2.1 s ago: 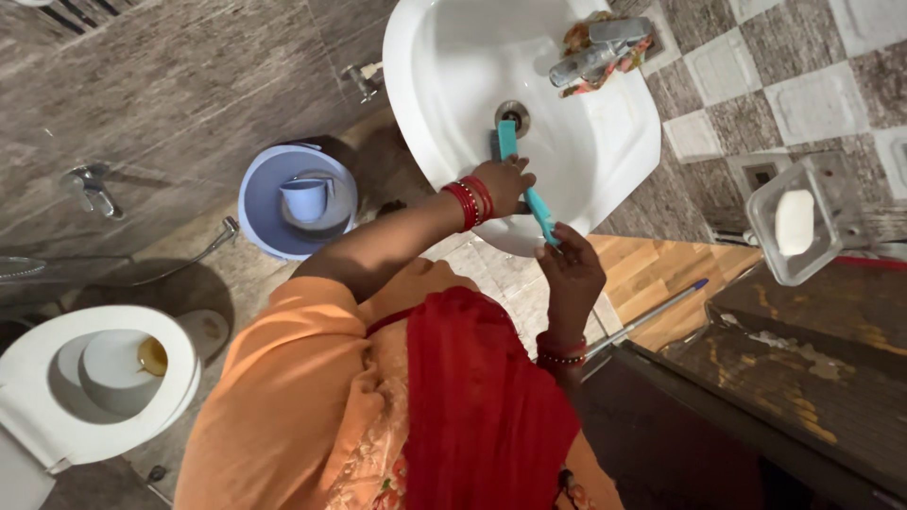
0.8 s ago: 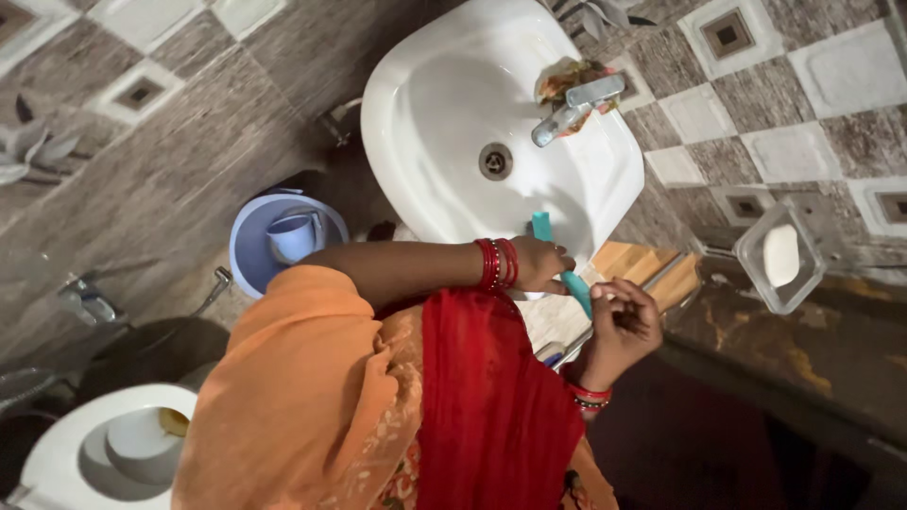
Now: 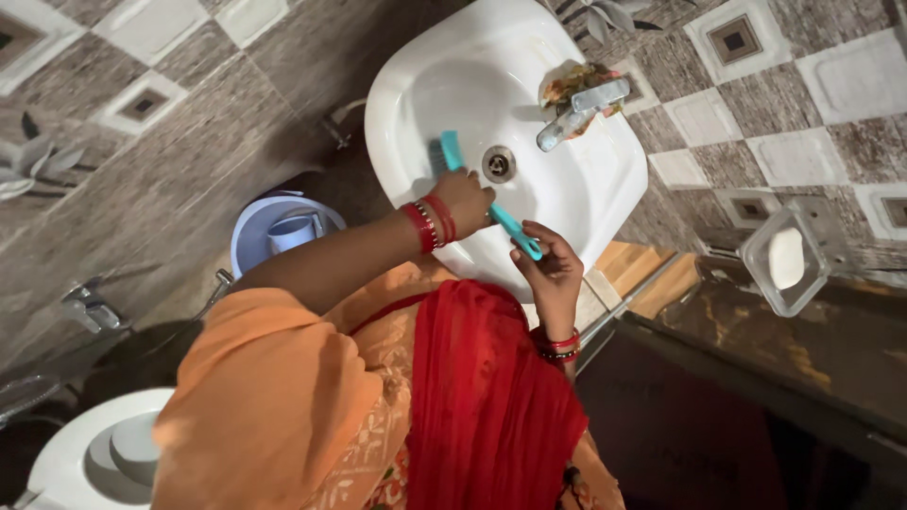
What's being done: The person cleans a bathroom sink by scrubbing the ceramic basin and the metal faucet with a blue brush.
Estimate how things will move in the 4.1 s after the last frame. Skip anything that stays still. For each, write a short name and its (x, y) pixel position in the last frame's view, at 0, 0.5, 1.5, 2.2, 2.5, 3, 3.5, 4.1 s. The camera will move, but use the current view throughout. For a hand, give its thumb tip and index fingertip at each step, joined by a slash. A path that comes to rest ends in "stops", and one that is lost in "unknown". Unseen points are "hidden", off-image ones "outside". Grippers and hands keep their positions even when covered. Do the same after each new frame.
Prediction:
turquoise scrub brush: (486, 203) (593, 284) (587, 281) (545, 264) (505, 195) (532, 212) (494, 217) (556, 255)
left hand: (491, 221)/(476, 204) (590, 301)/(575, 283) (588, 293)/(569, 276) (546, 278)/(536, 265) (505, 214)/(503, 209) (532, 233)/(534, 219) (495, 223)/(491, 217) (547, 266)/(562, 259)
right hand: (515, 254)/(526, 229) (616, 321)/(637, 301) (611, 313)/(629, 295) (566, 275)/(585, 259) (515, 235)/(535, 215) (544, 247)/(557, 234) (514, 240)/(529, 221) (557, 279)/(580, 266)

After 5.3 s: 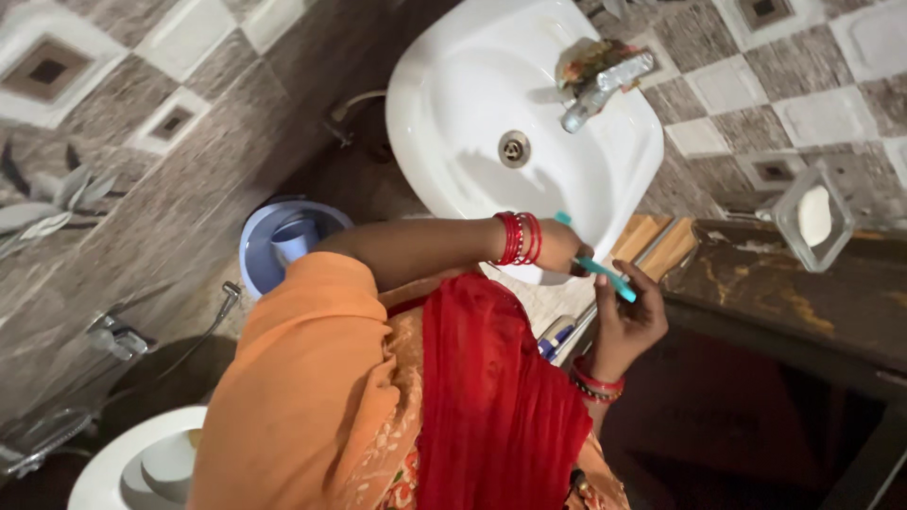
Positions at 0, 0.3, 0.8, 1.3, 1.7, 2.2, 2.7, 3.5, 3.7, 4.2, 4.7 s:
turquoise scrub brush: (588, 264) (537, 190) (510, 173) (576, 254) (537, 228) (557, 241) (546, 191) (562, 250) (581, 237) (588, 246) (550, 236)
left hand: (583, 275)/(575, 265) (528, 192)/(530, 179) (506, 179)/(507, 174) (566, 266)/(565, 254) (522, 223)/(514, 220) (546, 247)/(540, 238) (537, 195)/(535, 189) (553, 261)/(545, 246) (571, 252)/(572, 237) (576, 263)/(571, 243) (536, 240)/(529, 233)
right hand: (602, 276)/(624, 264) (536, 249)/(556, 227) (532, 223)/(538, 212) (594, 273)/(611, 264) (562, 260)/(578, 244) (580, 268)/(597, 253) (548, 252)/(574, 225) (594, 266)/(618, 246) (601, 252)/(626, 236) (610, 258)/(639, 248) (585, 260)/(609, 239)

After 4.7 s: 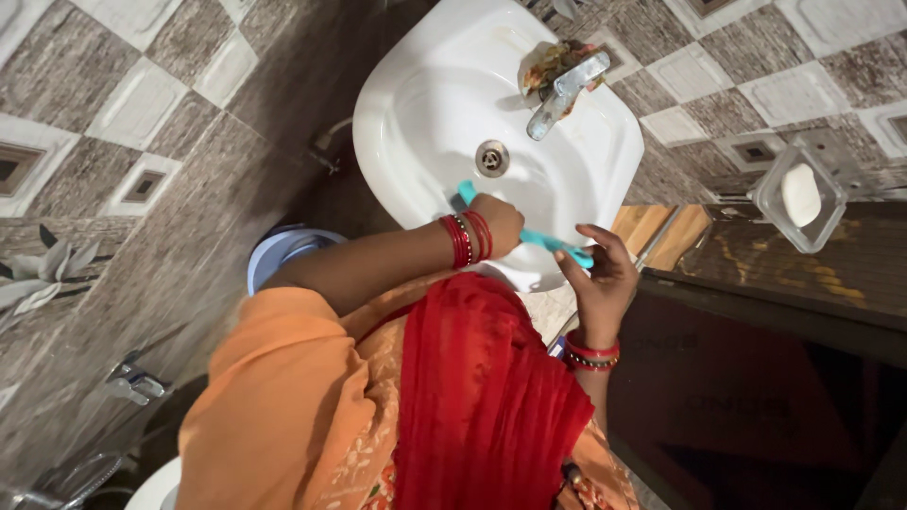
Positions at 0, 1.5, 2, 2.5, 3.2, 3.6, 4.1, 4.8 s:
turquoise scrub brush: (522, 234) (509, 197) (582, 238) (473, 204) (568, 261) (486, 189) (505, 248) (487, 194)
left hand: (513, 239)/(506, 233) (506, 188)/(501, 190) (569, 237)/(566, 239) (461, 204)/(457, 206) (554, 260)/(552, 260) (483, 187)/(479, 181) (495, 252)/(495, 247) (483, 189)/(482, 185)
right hand: (555, 254)/(575, 230) (534, 239)/(547, 219) (592, 278)/(613, 263) (509, 256)/(517, 230) (576, 311)/(593, 295) (507, 259)/(519, 236) (508, 288)/(520, 257) (514, 253)/(525, 231)

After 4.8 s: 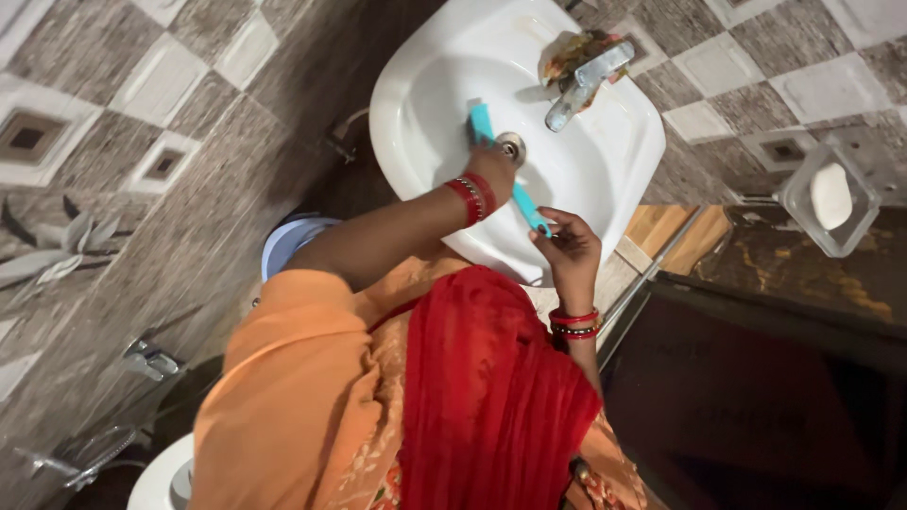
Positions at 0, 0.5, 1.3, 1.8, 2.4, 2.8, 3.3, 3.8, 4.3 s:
turquoise scrub brush: (509, 177) (524, 224) (510, 190) (525, 223) (517, 176) (517, 226) (516, 203) (512, 201) (519, 208)
left hand: (503, 173)/(502, 170) (508, 226)/(502, 227) (501, 187)/(497, 185) (514, 228)/(509, 228) (511, 171)/(510, 154) (507, 230)/(495, 227) (510, 197)/(507, 198) (508, 196)/(509, 186) (520, 221)/(513, 208)
right hand: (536, 236)/(548, 213) (544, 260)/(557, 237) (531, 242)/(541, 220) (547, 264)/(559, 241) (519, 251)/(533, 225) (532, 260)/(548, 229) (532, 252)/(546, 227) (529, 237)/(541, 215) (526, 250)/(538, 225)

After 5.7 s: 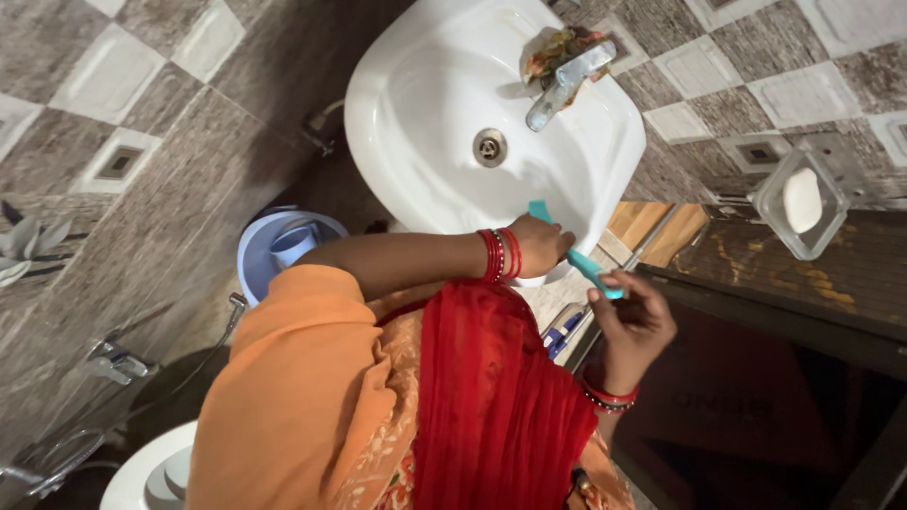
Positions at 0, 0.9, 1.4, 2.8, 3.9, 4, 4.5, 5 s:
turquoise scrub brush: (572, 255) (673, 223) (678, 210) (692, 260) (607, 290) (611, 278) (569, 296) (616, 269)
left hand: (562, 253)/(561, 248) (657, 212)/(653, 204) (660, 200)/(669, 184) (683, 256)/(686, 246) (596, 279)/(605, 271) (598, 265)/(607, 260) (555, 283)/(564, 277) (595, 269)/(592, 259)
right hand: (594, 292)/(617, 277) (691, 298)/(721, 284) (699, 284)/(723, 270) (712, 329)/(723, 325) (596, 358)/(616, 345) (596, 346)/(617, 333) (574, 362)/(595, 348) (683, 303)/(676, 290)

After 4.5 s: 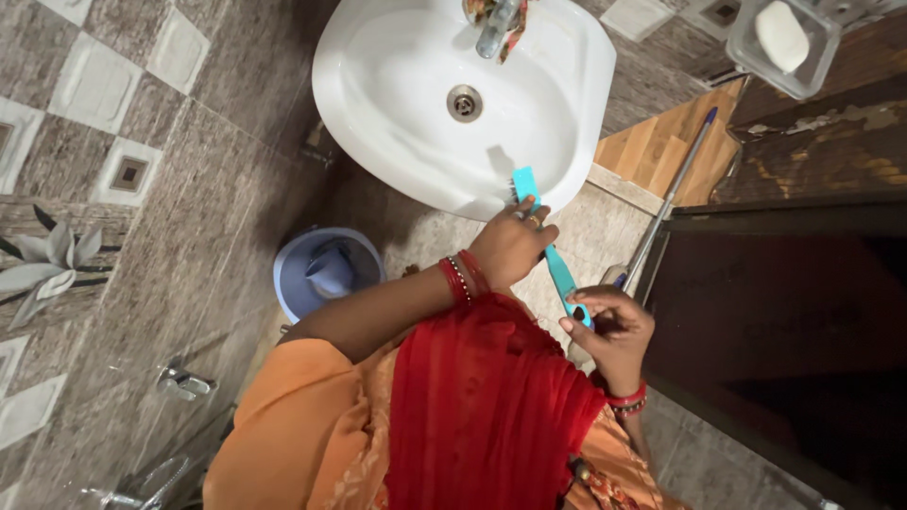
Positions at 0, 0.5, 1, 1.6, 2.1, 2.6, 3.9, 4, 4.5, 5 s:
turquoise scrub brush: (550, 251) (584, 212) (550, 159) (524, 155) (488, 147) (436, 125) (491, 151) (521, 187) (551, 186) (466, 151)
left hand: (537, 241)/(545, 233) (571, 217)/(567, 208) (555, 172)/(540, 145) (527, 166)/(513, 127) (475, 164)/(472, 150) (434, 117)/(429, 88) (495, 166)/(497, 146) (513, 202)/(518, 177) (547, 197)/(536, 168) (456, 147)/(451, 134)
right hand: (565, 315)/(581, 296) (646, 229)/(640, 217) (588, 198)/(591, 174) (572, 220)/(564, 192) (521, 198)/(520, 163) (468, 195)/(463, 160) (514, 196)/(519, 160) (551, 219)/(557, 178) (603, 241)/(604, 197) (522, 223)/(512, 186)

